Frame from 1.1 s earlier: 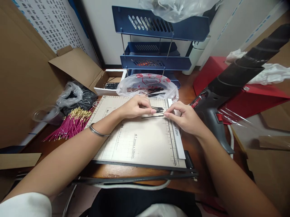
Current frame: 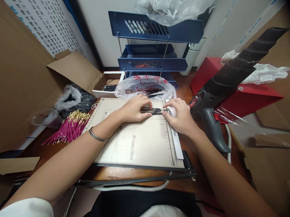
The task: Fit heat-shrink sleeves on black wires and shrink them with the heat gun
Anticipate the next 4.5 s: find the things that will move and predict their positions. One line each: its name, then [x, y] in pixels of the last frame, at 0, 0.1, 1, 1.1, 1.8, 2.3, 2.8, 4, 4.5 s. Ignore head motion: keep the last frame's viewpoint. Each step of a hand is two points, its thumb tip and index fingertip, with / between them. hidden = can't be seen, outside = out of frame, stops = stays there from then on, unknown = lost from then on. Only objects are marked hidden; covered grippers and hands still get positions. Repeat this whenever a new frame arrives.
bundle of black wires: [152, 111] [153, 111] [159, 109] [160, 110] [160, 110] [160, 110] [160, 110] [160, 109] [158, 110]
left hand: [152, 115]/[150, 110] [155, 116]/[154, 106] [168, 122]/[164, 108] [167, 120]/[164, 106] [163, 115]/[164, 106] [165, 118]/[161, 106] [166, 118]/[163, 103] [165, 120]/[163, 107] [158, 113]/[159, 104]
right hand: [164, 112]/[163, 108] [167, 108]/[164, 104] [169, 109]/[165, 101] [168, 110]/[165, 101] [167, 108]/[165, 100] [168, 110]/[166, 100] [171, 108]/[167, 100] [167, 109]/[162, 103] [167, 108]/[162, 106]

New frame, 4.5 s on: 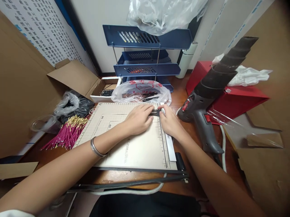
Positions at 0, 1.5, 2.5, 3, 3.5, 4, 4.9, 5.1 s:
left hand: [153, 116]/[154, 107] [161, 132]/[158, 112] [156, 121]/[155, 111] [160, 128]/[157, 111] [161, 132]/[160, 112] [146, 126]/[147, 111] [148, 114]/[150, 109] [151, 109]/[152, 109]

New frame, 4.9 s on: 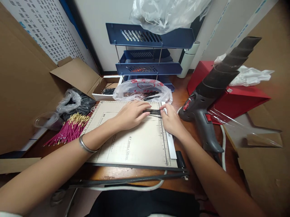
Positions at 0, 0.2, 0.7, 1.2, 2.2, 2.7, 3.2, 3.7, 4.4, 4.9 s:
left hand: [149, 113]/[151, 108] [153, 108]/[153, 108] [152, 107]/[152, 109] [149, 105]/[148, 107] [150, 104]/[151, 106] [151, 104]/[151, 106] [151, 104]/[151, 105] [151, 103]/[152, 104] [152, 108]/[153, 111] [150, 106]/[151, 108]
right hand: [162, 110]/[159, 110] [163, 109]/[159, 109] [162, 108]/[160, 104] [157, 105]/[161, 95] [157, 106]/[162, 97] [158, 106]/[162, 97] [158, 105]/[162, 97] [160, 103]/[162, 98] [160, 102]/[162, 98] [159, 106]/[162, 97]

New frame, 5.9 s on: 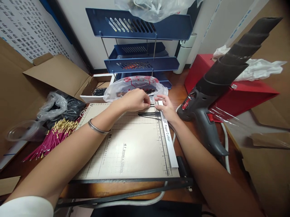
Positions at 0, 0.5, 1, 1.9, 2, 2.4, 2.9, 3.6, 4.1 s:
bundle of black wires: [149, 115] [149, 115] [149, 115] [150, 115] [150, 115] [148, 122] stops
left hand: [147, 105]/[148, 107] [148, 105]/[148, 107] [148, 105]/[148, 106] [150, 110]/[152, 112] [150, 109]/[152, 112] [149, 116]/[149, 120] [147, 109]/[147, 112] stops

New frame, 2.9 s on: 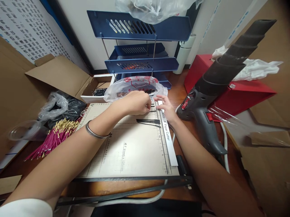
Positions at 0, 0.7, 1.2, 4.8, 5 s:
single black wire: [151, 111] [151, 109] [151, 109] [145, 109] [145, 109]
right hand: [156, 107]/[157, 96] [156, 109]/[157, 96] [156, 109]/[156, 96] [151, 111]/[150, 113] [152, 112]/[151, 112]

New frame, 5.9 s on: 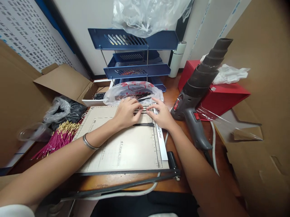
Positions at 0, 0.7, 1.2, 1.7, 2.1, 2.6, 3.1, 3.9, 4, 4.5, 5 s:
single black wire: hidden hidden hidden hidden hidden hidden hidden [146, 122] [146, 119] [145, 116] [145, 115]
left hand: [141, 109]/[141, 110] [144, 112]/[142, 113] [144, 111]/[143, 113] [145, 111]/[144, 113] [144, 111]/[143, 113] [145, 113]/[144, 114] [147, 121]/[145, 122] [146, 121]/[144, 123] [145, 120]/[144, 121] [143, 115]/[142, 116] [144, 115]/[143, 116]
right hand: [147, 112]/[146, 110] [151, 112]/[151, 100] stops

